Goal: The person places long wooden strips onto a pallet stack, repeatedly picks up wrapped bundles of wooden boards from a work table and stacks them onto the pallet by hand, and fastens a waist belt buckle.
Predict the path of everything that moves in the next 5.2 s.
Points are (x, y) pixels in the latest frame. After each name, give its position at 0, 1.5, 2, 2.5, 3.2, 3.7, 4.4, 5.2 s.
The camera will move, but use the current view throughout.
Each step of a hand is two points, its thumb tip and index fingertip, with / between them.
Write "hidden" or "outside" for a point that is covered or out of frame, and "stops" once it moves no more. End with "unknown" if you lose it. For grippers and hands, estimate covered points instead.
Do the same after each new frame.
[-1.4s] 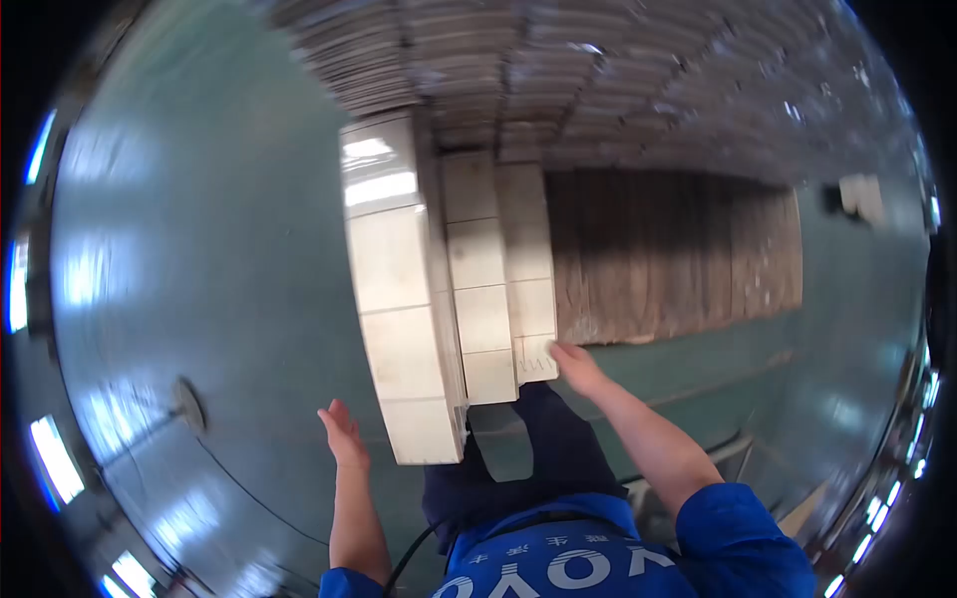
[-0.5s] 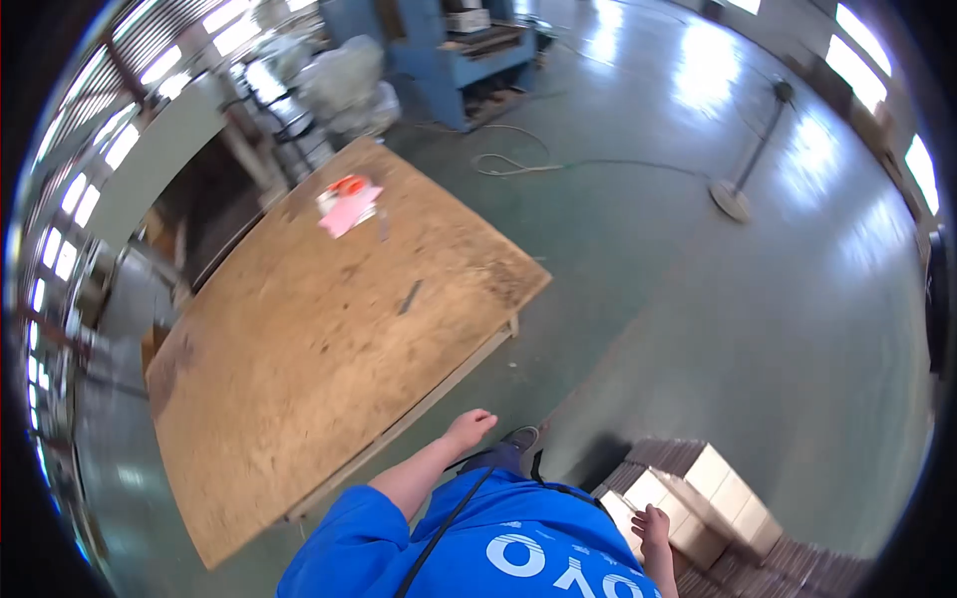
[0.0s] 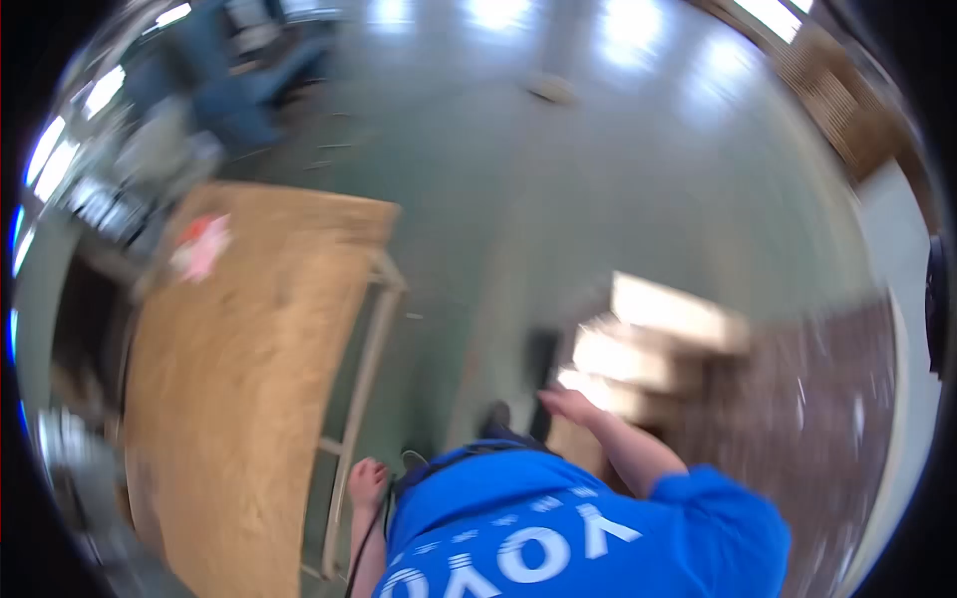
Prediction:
left hand: (371, 463)/(374, 461) (363, 549)/(363, 547) (381, 564)/(382, 565) (371, 550)/(374, 549) (373, 456)/(375, 457) (415, 421)/(414, 424) (403, 382)/(406, 382) (315, 369)/(320, 366)
right hand: (543, 396)/(547, 404) (530, 584)/(526, 586) (548, 581)/(544, 583) (535, 544)/(533, 549) (555, 498)/(548, 502) (612, 380)/(606, 387) (596, 435)/(592, 444) (538, 414)/(538, 421)

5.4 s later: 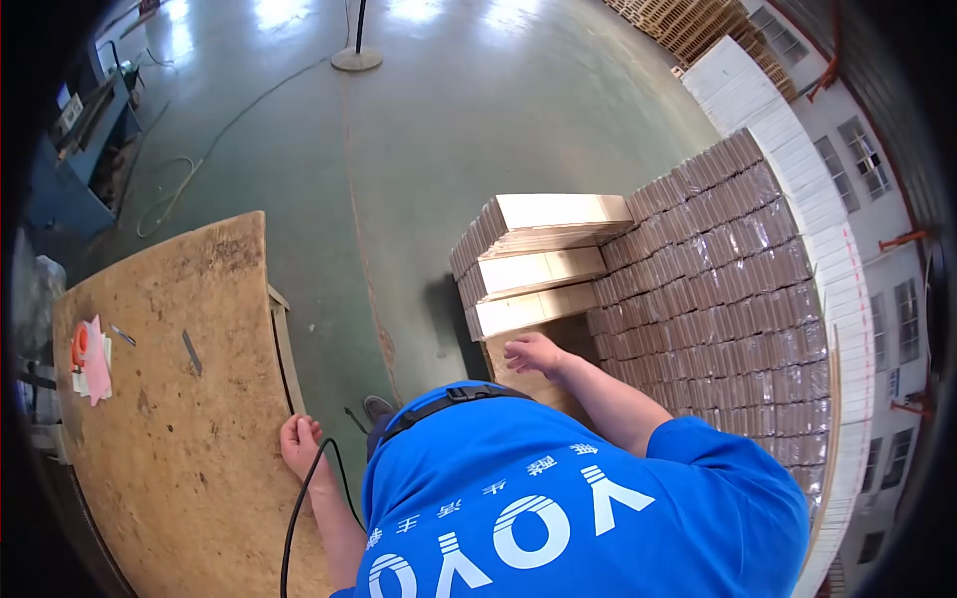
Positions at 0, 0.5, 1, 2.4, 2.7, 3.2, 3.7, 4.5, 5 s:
left hand: (300, 421)/(302, 415) (395, 528)/(398, 534) (397, 550)/(396, 544) (445, 563)/(438, 561) (428, 505)/(421, 504) (378, 439)/(369, 439) (378, 271)/(370, 275) (426, 176)/(421, 175) (425, 179)/(422, 178)
right hand: (507, 346)/(505, 352) (556, 419)/(551, 424) (548, 474)/(545, 476) (578, 508)/(573, 510) (563, 480)/(559, 484) (531, 391)/(530, 397) (558, 200)/(571, 202) (564, 191)/(583, 189) (563, 191)/(582, 193)

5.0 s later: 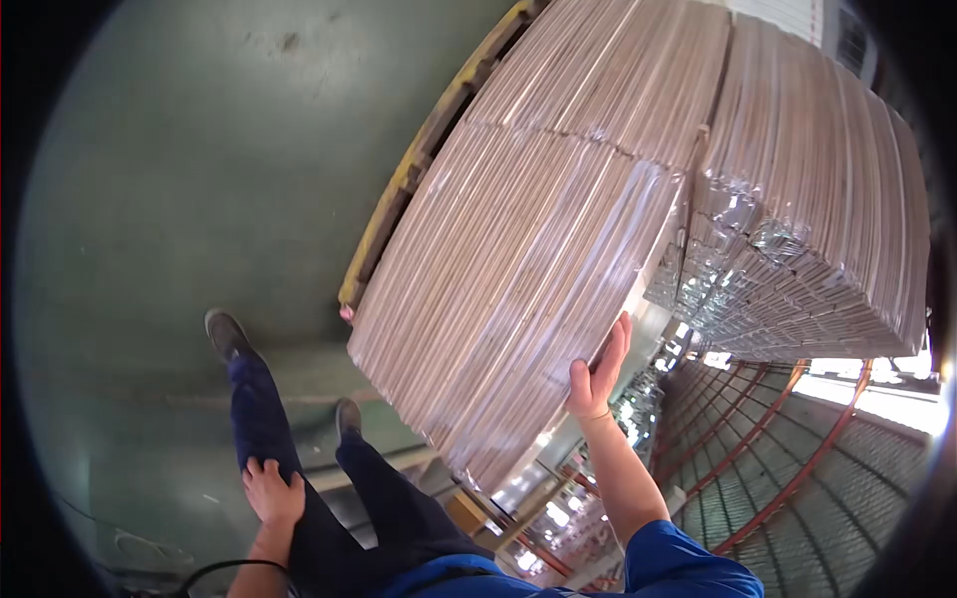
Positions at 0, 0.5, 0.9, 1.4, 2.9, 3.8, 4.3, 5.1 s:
left hand: (294, 480)/(274, 467) (484, 499)/(496, 468) (471, 515)/(482, 480) (465, 447)/(452, 440) (383, 367)/(373, 367) (571, 436)/(582, 420) (564, 436)/(562, 423) (554, 472)/(560, 452)
right hand: (579, 361)/(621, 322) (587, 359)/(615, 317) (588, 361)/(614, 322) (580, 361)/(608, 316) (580, 356)/(613, 314) (534, 517)/(536, 509) (429, 554)/(416, 548) (435, 575)/(433, 576)

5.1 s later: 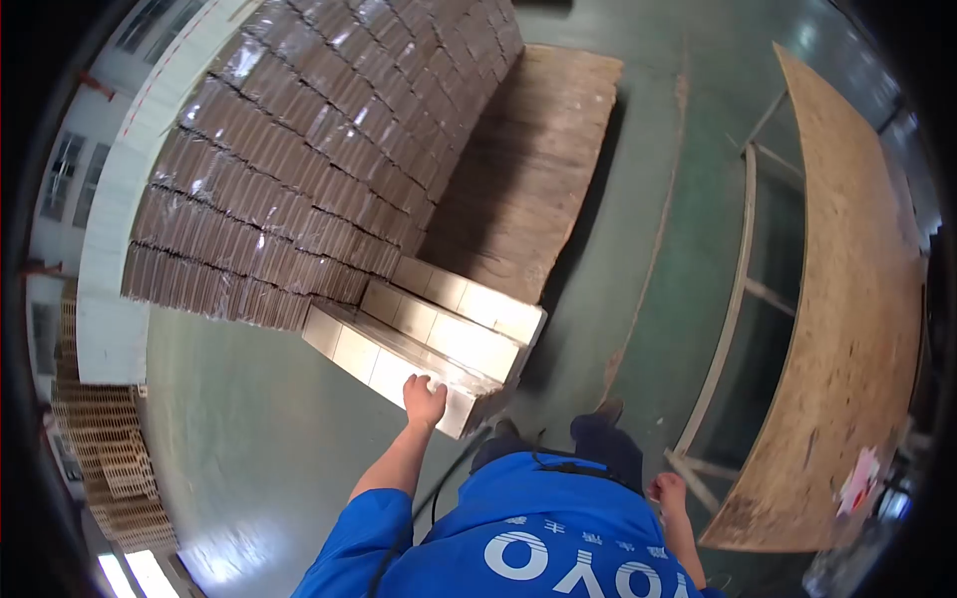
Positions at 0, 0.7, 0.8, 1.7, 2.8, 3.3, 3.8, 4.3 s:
left hand: (443, 388)/(430, 380) (525, 293)/(515, 294) (536, 253)/(527, 258) (622, 134)/(615, 145) (658, 46)/(653, 52) (700, 43)/(695, 45) (741, 49)/(739, 49) (734, 69)/(729, 66)
right hand: (659, 476)/(657, 479) (728, 333)/(725, 339) (731, 324)/(728, 331) (756, 138)/(754, 144) (758, 85)/(755, 91) (766, 117)/(764, 128) (729, 90)/(722, 94) (706, 79)/(698, 86)

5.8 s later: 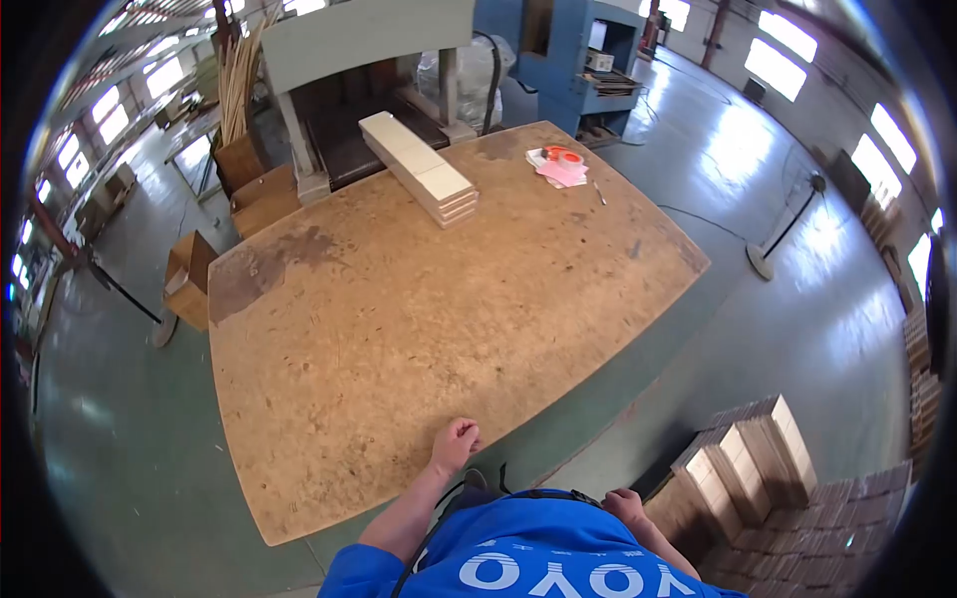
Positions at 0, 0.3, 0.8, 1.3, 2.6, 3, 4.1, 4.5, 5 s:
shrink-wrapped bundle of wooden boards: (417, 164) (417, 164) (437, 151) (445, 195) (502, 277) (474, 252) (506, 104) (509, 164) (752, 285)
left hand: (474, 428)/(477, 427) (448, 406)/(451, 403) (438, 395)/(442, 396) (443, 390)/(448, 393) (509, 300)/(496, 268) (495, 291)/(483, 265) (455, 241)/(481, 204) (450, 306)/(467, 244) (641, 299)/(637, 243)
right hand: (607, 496)/(603, 496) (594, 393)/(588, 397) (493, 196)/(495, 196) (492, 264)/(503, 270) (573, 420)/(595, 363) (514, 369)/(533, 311) (520, 320)/(567, 241) (513, 346)/(554, 267) (666, 361)/(695, 305)

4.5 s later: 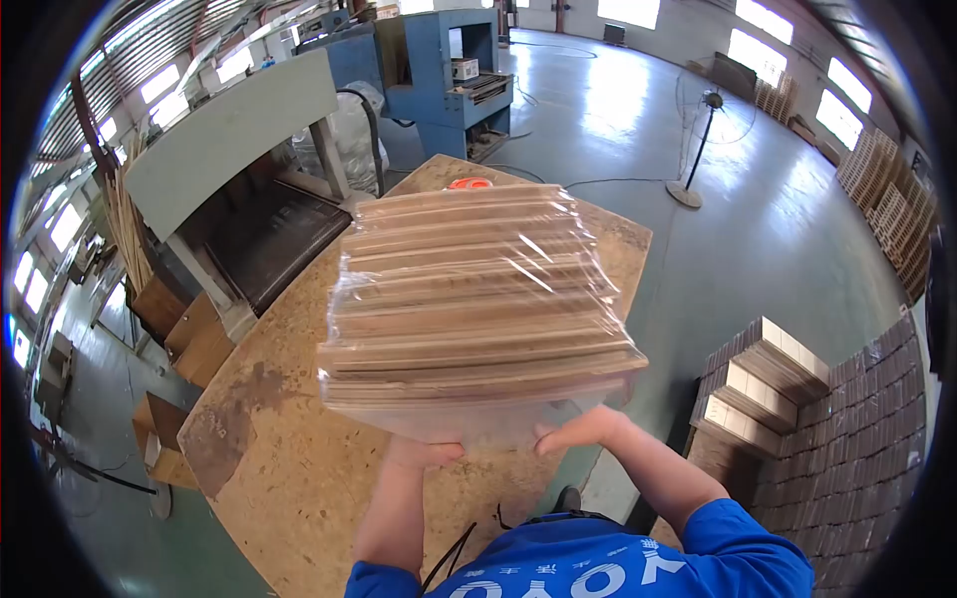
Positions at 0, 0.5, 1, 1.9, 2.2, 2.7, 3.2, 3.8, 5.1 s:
shrink-wrapped bundle of wooden boards: (478, 321) (762, 329) (849, 418) (807, 355) (800, 359) (786, 381) (790, 381) (808, 355) (814, 359)
left hand: (460, 456)/(443, 380) (658, 387)/(623, 312) (805, 375)/(785, 310) (752, 345)/(741, 349) (749, 349)/(737, 353) (738, 353)/(735, 364) (743, 360)/(742, 367) (744, 357)/(745, 365) (703, 455)/(692, 451)
right hand: (533, 453)/(535, 351) (689, 416)/(690, 333) (842, 445)/(838, 410) (793, 406)/(784, 404) (783, 400)/(774, 400) (783, 408)/(773, 407) (791, 405)/(780, 403) (767, 425)/(753, 427) (773, 449)/(763, 449)

